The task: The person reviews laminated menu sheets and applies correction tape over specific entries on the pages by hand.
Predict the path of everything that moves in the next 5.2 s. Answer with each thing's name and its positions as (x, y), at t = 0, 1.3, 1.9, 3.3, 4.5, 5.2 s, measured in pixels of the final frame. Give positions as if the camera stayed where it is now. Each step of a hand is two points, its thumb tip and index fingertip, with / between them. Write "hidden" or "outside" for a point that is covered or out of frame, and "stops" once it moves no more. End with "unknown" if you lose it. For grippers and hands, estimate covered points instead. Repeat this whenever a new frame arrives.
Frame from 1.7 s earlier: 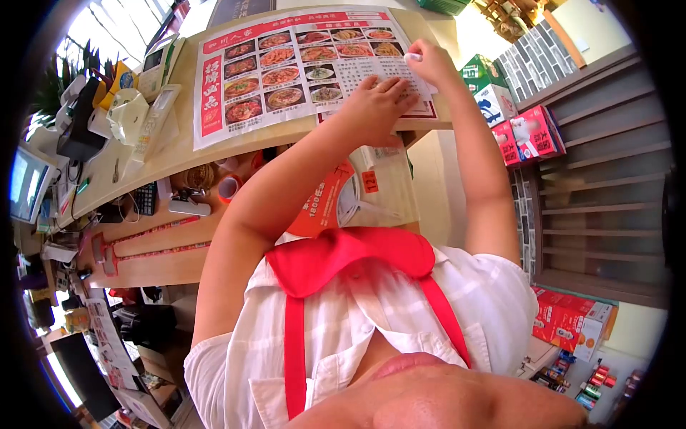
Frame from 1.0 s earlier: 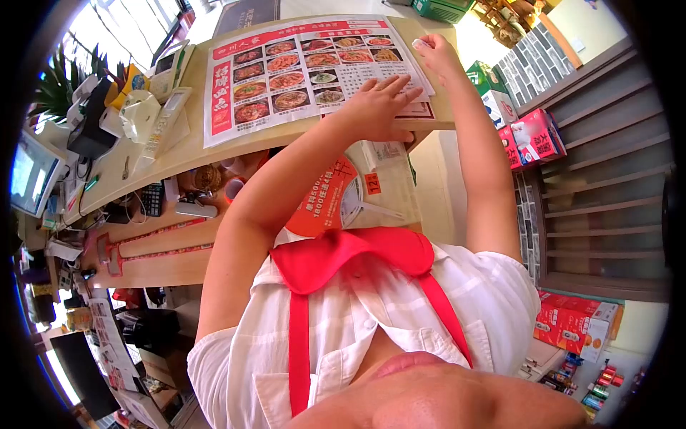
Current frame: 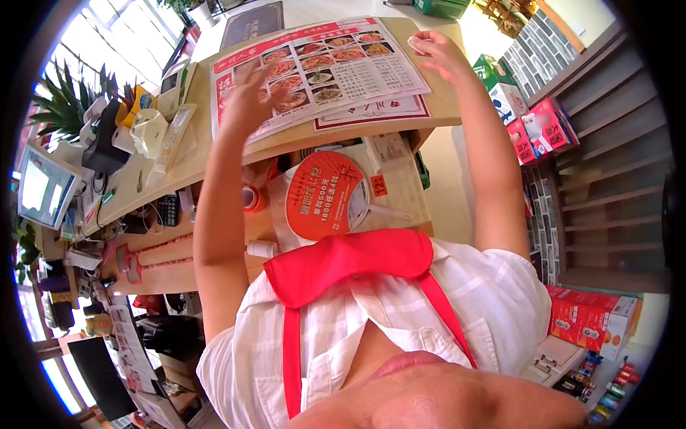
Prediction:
small white wad: (416, 44) (377, 71) (373, 72) (374, 69) (365, 52) (363, 46)
left hand: (286, 90)/(274, 59) (361, 101)/(368, 85) stops
right hand: (411, 39)/(412, 39) (376, 73)/(375, 66) (372, 71)/(372, 66) (373, 70)/(375, 66) (362, 53)/(362, 49) (359, 47)/(363, 40)

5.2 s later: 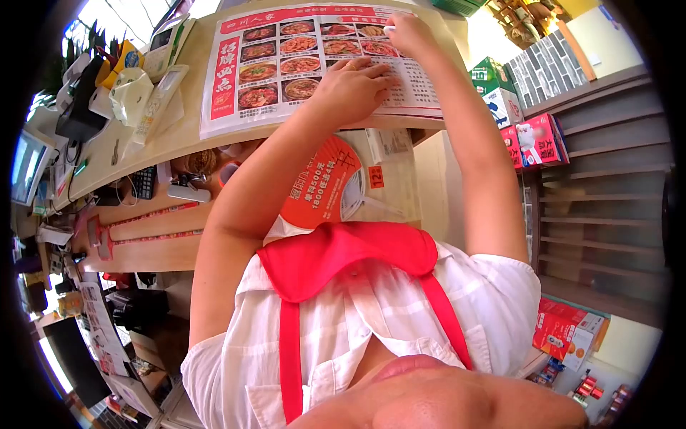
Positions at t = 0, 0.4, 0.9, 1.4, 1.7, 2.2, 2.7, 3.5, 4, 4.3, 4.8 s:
small white wad: (389, 30) (401, 49) (360, 56) (359, 48) (356, 48) (359, 48) (358, 53) (414, 74) (407, 76) (408, 79) (273, 104)
left hand: (385, 91)/(395, 78) (385, 92)/(395, 69) (339, 92)/(350, 72) (340, 94)/(350, 72) (340, 94)/(349, 72) (340, 93)/(349, 73) (341, 93)/(350, 72) (237, 119)/(242, 102) (248, 144)/(256, 127) (240, 139)/(246, 121) (260, 136)/(265, 116)
right hand: (384, 31)/(390, 24) (397, 49)/(401, 44) (359, 57)/(363, 50) (355, 50)/(357, 43) (353, 49)/(357, 43) (359, 51)/(361, 44) (357, 54)/(357, 45) (411, 76)/(412, 66) (404, 80)/(406, 70) (404, 82)/(406, 71) (275, 107)/(270, 97)

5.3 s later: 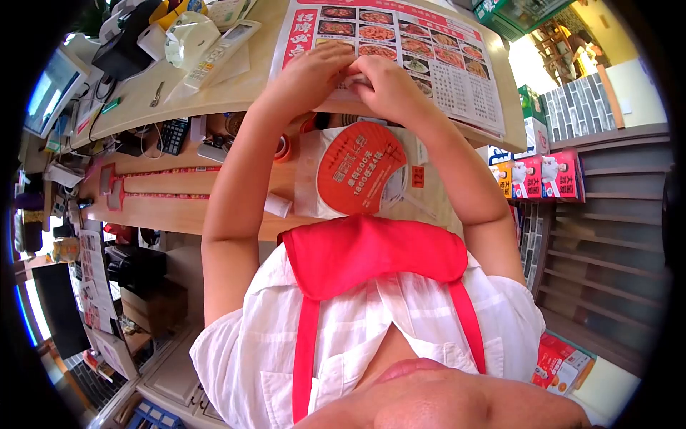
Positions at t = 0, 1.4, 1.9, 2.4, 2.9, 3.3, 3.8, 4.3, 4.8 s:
small white wad: (349, 80) (353, 85) (408, 82) (482, 93) (473, 90) (480, 89) (470, 92) stops
left hand: (338, 71)/(352, 54) (337, 78)/(356, 55) (338, 79)/(359, 58) (337, 77)/(357, 57) (411, 92)/(421, 74) (449, 126)/(467, 101) (443, 127)/(468, 103) (443, 129)/(466, 104) unknown
right hand: (353, 82)/(352, 71) (353, 91)/(357, 82) (406, 86)/(406, 75) (482, 92)/(486, 85) (471, 91)/(473, 85) (476, 91)/(476, 80) (470, 91)/(470, 82) stops

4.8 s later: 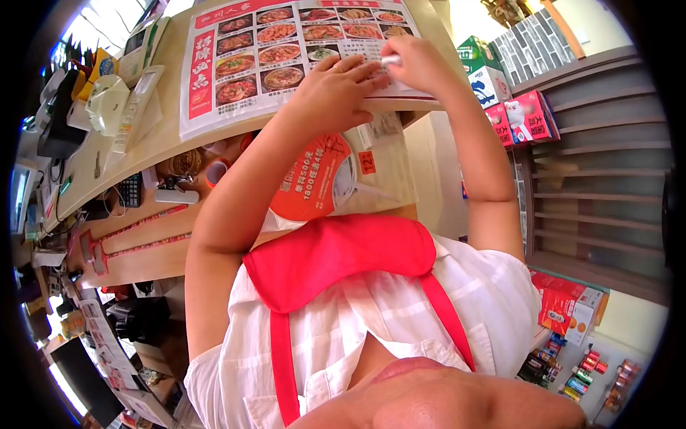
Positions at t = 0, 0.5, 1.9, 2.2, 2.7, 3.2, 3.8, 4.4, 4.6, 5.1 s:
small white wad: (390, 60) (395, 58) (394, 70) (394, 70) (400, 49) (397, 45) (412, 61) (399, 74) (429, 60) (421, 59)
right hand: (393, 59)/(389, 50) (394, 60)/(394, 51) (393, 72)/(389, 61) (393, 72)/(389, 61) (397, 49)/(395, 38) (394, 46)/(394, 37) (413, 67)/(414, 58) (401, 71)/(407, 63) (423, 62)/(429, 58) (415, 59)/(426, 50)

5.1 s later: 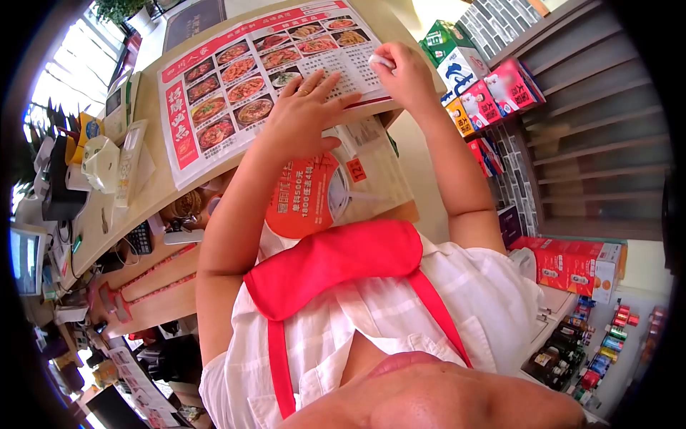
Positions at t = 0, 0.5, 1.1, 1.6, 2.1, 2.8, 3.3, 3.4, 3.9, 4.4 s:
small white wad: (379, 60) (366, 64) (372, 37) (387, 35) (325, 56) (406, 46) (424, 42) stops
left hand: (329, 135)/(357, 91) (332, 133)/(336, 79) (331, 131)/(335, 80) (331, 133)/(336, 81) (330, 131)/(332, 80) (335, 131)/(336, 80) (300, 125)/(285, 82) (292, 136)/(284, 98) (295, 129)/(289, 105) (356, 109)/(349, 78)
right hand: (374, 62)/(382, 50) (363, 67)/(369, 58) (370, 37)/(373, 32) (384, 35)/(388, 30) (322, 57)/(324, 49) (397, 46)/(405, 41) (422, 41)/(425, 39) stops

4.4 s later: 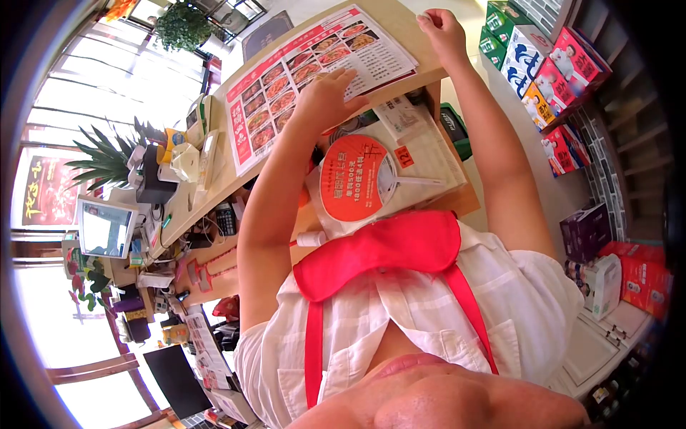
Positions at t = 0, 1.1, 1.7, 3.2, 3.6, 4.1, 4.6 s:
red and white laminated menu sheet: (296, 87) (298, 84) (301, 59) (512, 66) (568, 87) outside (299, 100)
left hand: (362, 97)/(351, 73) (350, 92)/(353, 82) (358, 76)/(367, 69) (338, 129)/(339, 103) (337, 144)/(338, 128) (340, 145)/(337, 116) (262, 168)/(260, 161)
right hand: (418, 18)/(426, 15) (419, 18)/(426, 15) (428, 14)/(435, 11) (555, 80)/(559, 79) (593, 59)/(588, 61) unknown

